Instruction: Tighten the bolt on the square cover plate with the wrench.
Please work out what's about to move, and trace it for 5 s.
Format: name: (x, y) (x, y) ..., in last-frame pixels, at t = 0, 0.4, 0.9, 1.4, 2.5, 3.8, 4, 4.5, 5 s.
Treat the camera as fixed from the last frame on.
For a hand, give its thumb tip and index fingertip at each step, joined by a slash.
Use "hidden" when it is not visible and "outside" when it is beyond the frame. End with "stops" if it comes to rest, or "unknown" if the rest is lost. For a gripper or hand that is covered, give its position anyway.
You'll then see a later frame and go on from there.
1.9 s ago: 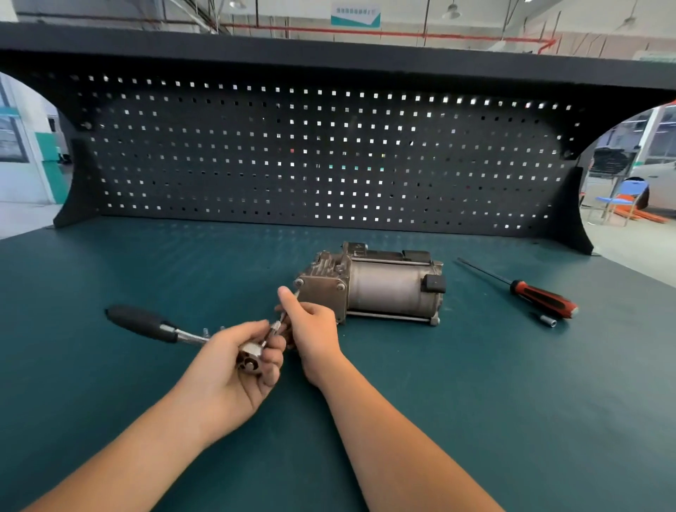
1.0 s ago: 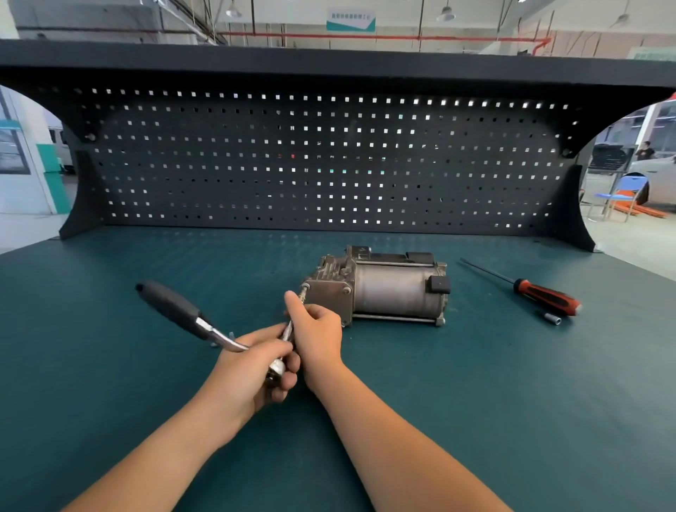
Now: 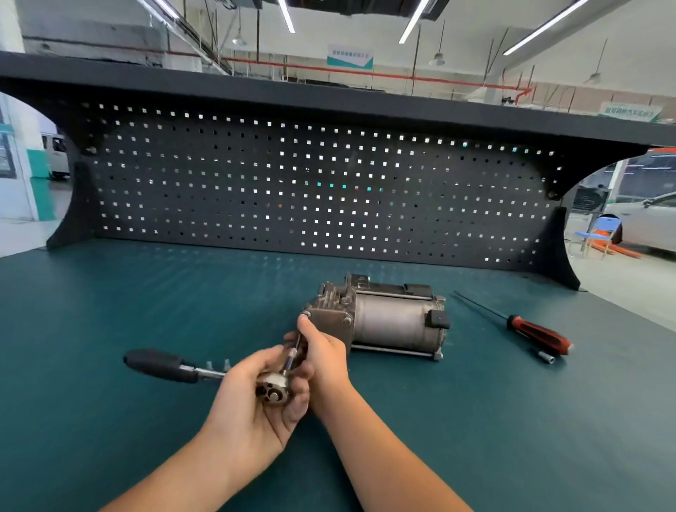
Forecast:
ratchet wrench with black handle: (211, 375) (230, 362) (239, 377) (252, 376) (356, 399) (311, 372) (251, 340) (332, 390) (246, 337)
left hand: (293, 346)/(312, 349) (295, 382)/(319, 366) (301, 389)/(317, 350) (315, 402)/(343, 366) (361, 379)/(353, 355) (332, 355)/(332, 319) (305, 319)/(332, 324) (317, 356)/(321, 307) (308, 322)/(321, 330)
right hand: (294, 319)/(284, 344) (296, 317)/(277, 339) (299, 322)/(285, 340) (333, 330)/(321, 342) (320, 324)/(335, 355) (319, 309)/(314, 326) (325, 305)/(316, 322) (319, 311)/(312, 329) (324, 304)/(311, 322)

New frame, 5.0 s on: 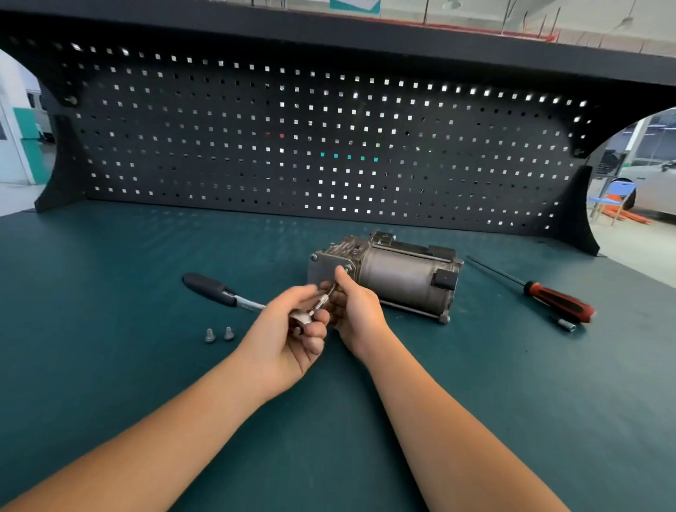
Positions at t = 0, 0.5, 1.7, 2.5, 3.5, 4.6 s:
ratchet wrench with black handle: (248, 304) (339, 350) (245, 293) (257, 274) (271, 278) (270, 283)
left hand: (315, 288)/(330, 296) (322, 314)/(329, 275) (301, 278)/(310, 290) (314, 276)/(327, 290) (324, 282)/(338, 294) (329, 299)/(328, 295)

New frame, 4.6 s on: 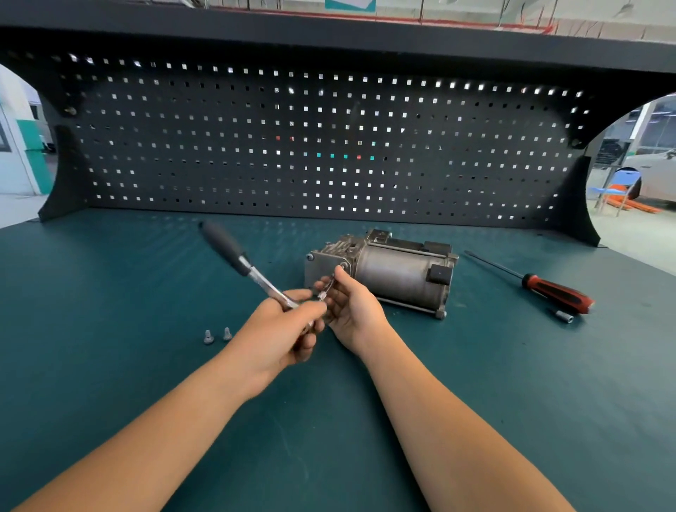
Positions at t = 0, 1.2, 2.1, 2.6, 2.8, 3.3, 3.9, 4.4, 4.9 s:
ratchet wrench with black handle: (264, 283) (339, 350) (334, 335) (255, 281) (312, 305) (249, 309) (325, 313) (308, 304) (303, 299)
left hand: (322, 297)/(322, 293) (319, 321)/(333, 289) (322, 316)/(328, 259) (314, 292)/(314, 294) (325, 308)/(322, 273) (308, 286)/(326, 298) (337, 310)/(331, 314) (319, 310)/(314, 301) (329, 297)/(326, 290)

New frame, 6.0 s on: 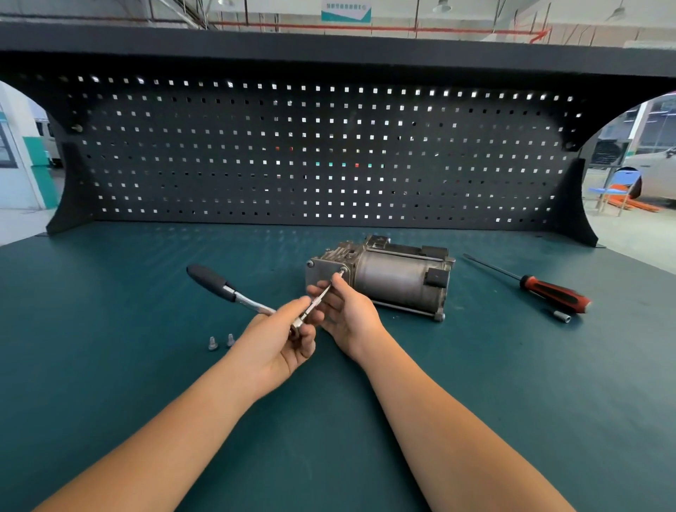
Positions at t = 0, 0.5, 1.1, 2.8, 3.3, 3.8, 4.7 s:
ratchet wrench with black handle: (249, 303) (298, 291) (285, 307) (302, 300) (342, 259) (275, 301) (120, 350)
left hand: (310, 294)/(318, 302) (316, 317)/(332, 300) (336, 319)/(335, 285) (322, 234)/(307, 268) (363, 249)/(342, 271) (276, 220)/(263, 250) (196, 409)/(177, 390)
right hand: (329, 275)/(315, 287) (332, 276)/(318, 286) (330, 280)/(318, 289) (334, 277)/(328, 279) unknown

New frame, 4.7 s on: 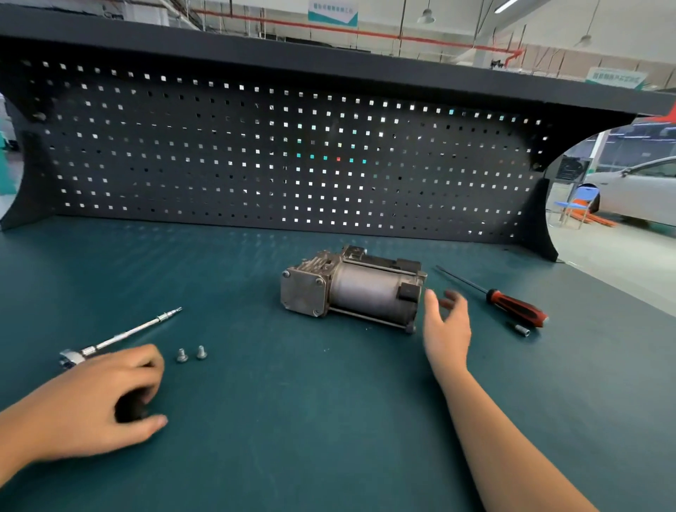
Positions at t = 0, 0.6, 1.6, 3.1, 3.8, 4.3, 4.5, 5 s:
ratchet wrench with black handle: (80, 364) (97, 383) stops
metal compressor with square cover plate: (354, 287) (341, 291) (304, 304) (342, 300) (370, 318) (376, 319) (372, 317) (361, 318)
left hand: (161, 424)/(141, 406) (211, 372)/(198, 379) (287, 292)/(270, 315) (337, 260)/(313, 262) (382, 291)/(341, 299) (397, 300)/(359, 306) (407, 326)/(375, 321) (311, 266)/(326, 279)
right hand: (430, 289)/(439, 289) (394, 317)/(384, 329) (339, 290)/(348, 293) (336, 385)/(347, 356) (378, 389)/(405, 411) (414, 192)/(425, 221) (364, 206)/(388, 228) (374, 208)/(396, 222)

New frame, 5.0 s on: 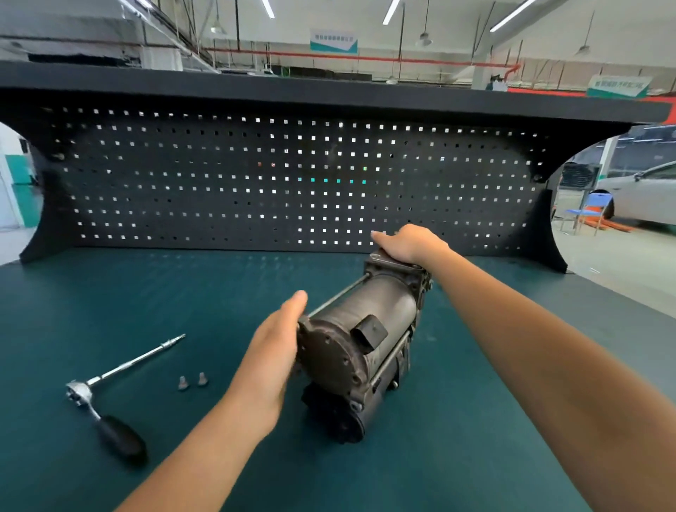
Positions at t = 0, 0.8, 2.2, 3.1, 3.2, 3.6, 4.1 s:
metal compressor with square cover plate: (361, 340) (392, 351) (352, 322) (351, 312) stops
small silver bolt: (183, 383) (183, 383) (178, 386) (377, 341) (384, 336) (384, 331) (384, 330)
left hand: (305, 291)/(321, 304) (343, 328)/(367, 326) (184, 389)/(189, 377) (372, 340)/(377, 338) (376, 334)/(379, 335) (379, 325)/(379, 329) (378, 325)/(368, 335)
right hand: (370, 230)/(394, 242) (475, 254)/(476, 300) (404, 325)/(416, 310) (375, 336)/(367, 348) (378, 333)/(368, 344) (378, 336)/(369, 336) (379, 331)/(370, 339)

